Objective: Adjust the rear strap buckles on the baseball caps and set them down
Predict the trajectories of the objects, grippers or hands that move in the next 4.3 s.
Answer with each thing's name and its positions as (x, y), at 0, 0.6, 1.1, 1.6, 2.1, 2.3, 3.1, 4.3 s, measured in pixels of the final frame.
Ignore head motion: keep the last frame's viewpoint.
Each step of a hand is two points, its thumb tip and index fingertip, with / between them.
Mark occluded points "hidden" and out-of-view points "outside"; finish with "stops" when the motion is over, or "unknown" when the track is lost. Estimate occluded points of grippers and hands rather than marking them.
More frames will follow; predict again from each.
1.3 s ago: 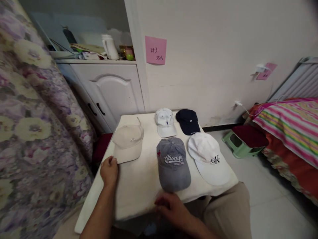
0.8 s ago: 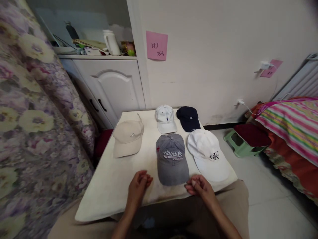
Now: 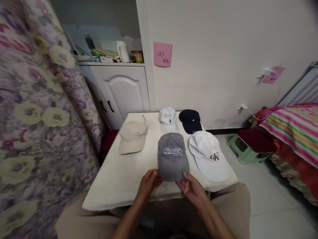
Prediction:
gray "Always" baseball cap: (173, 156) (166, 166) (173, 186) (178, 202) (182, 209) (186, 215) (180, 217) (178, 216)
left hand: (159, 171)/(159, 172) (140, 153)/(147, 146) (156, 175)/(161, 169) unknown
right hand: (182, 173)/(184, 171) (181, 193)/(178, 183) (188, 177)/(187, 174) (191, 171)/(180, 180) (199, 193)/(194, 189) (199, 200)/(195, 196) (179, 205)/(177, 196) (176, 206)/(176, 196)

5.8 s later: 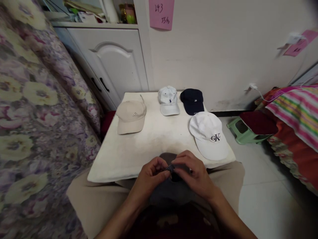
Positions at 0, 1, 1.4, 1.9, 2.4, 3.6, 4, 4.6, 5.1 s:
gray "Always" baseball cap: (171, 189) (172, 187) (172, 187) (173, 190) (172, 185) (172, 169) (171, 176) (178, 165) (157, 164)
left hand: (172, 172)/(167, 170) (174, 177)/(170, 173) (174, 176)/(171, 175) (171, 174)/(170, 175) (164, 169)/(163, 169) (146, 163)/(154, 153) (147, 154)/(152, 148) (158, 192)/(164, 183) (135, 181)/(140, 170)
right hand: (177, 169)/(172, 164) (178, 172)/(181, 171) (179, 168)/(179, 166) (174, 174)/(175, 175) (184, 159)/(186, 163) (193, 143)/(186, 146) (195, 159)/(185, 160) (199, 134)/(187, 133) (183, 141)/(183, 138)

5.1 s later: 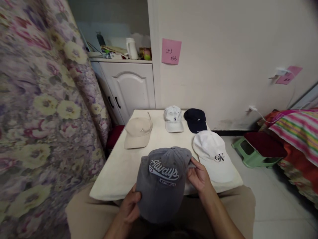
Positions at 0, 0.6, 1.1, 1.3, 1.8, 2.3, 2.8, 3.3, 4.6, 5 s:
gray "Always" baseball cap: (163, 181) (159, 176) (163, 171) (163, 172) (151, 167) (136, 96) (138, 125) (133, 107) (137, 131) (139, 130)
left hand: (142, 196)/(147, 185) (137, 182)/(140, 177) (142, 181)/(143, 177) (144, 182)/(145, 178) (130, 182)/(127, 174) (120, 99)/(121, 89) (130, 132)/(127, 125) (127, 111)/(125, 106) (132, 143)/(134, 143) (135, 150)/(136, 151)
right hand: (189, 158)/(188, 155) (184, 160)/(181, 156) (186, 155)/(183, 154) (184, 157)/(181, 157) (188, 159)/(182, 164) (179, 170)/(177, 172) stops

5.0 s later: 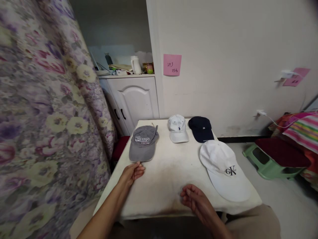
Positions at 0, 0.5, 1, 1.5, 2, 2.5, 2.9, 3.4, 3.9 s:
left hand: (140, 163)/(141, 164) (136, 155)/(138, 155) (147, 167)/(147, 167) (147, 155)/(139, 146) (145, 155)/(138, 147) stops
right hand: (187, 189)/(185, 191) (188, 190)/(186, 191) (188, 190)/(186, 192) (167, 159)/(167, 162) unknown

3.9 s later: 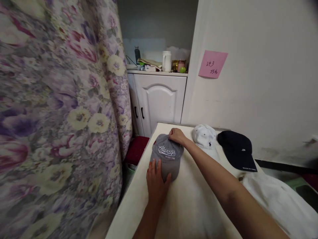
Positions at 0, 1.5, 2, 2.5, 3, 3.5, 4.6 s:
pale blue baseball cap: (205, 140) (205, 140) (205, 140) (207, 137) (208, 144) (221, 201) outside

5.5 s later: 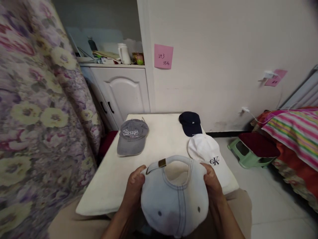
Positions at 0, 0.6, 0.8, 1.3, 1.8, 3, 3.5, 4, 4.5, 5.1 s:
pale blue baseball cap: (175, 196) (180, 219) (177, 225) (178, 213) (177, 207) (177, 209) (176, 211) (173, 210) stops
left hand: (144, 171)/(148, 172) (160, 216)/(159, 213) (163, 217)/(161, 220) (173, 195)/(170, 203) (168, 202)/(171, 201) (170, 204)/(169, 193) (174, 204)/(173, 206) (172, 199)/(166, 204) (171, 198)/(168, 200) (171, 202)/(174, 194)
right hand: (203, 177)/(198, 178) (209, 198)/(209, 201) (209, 206)/(209, 209) (177, 209)/(172, 194) (177, 201)/(174, 192) (177, 201)/(181, 198) (175, 198)/(172, 193) (172, 204)/(170, 195) (175, 194)/(173, 196) (172, 194)/(172, 188)

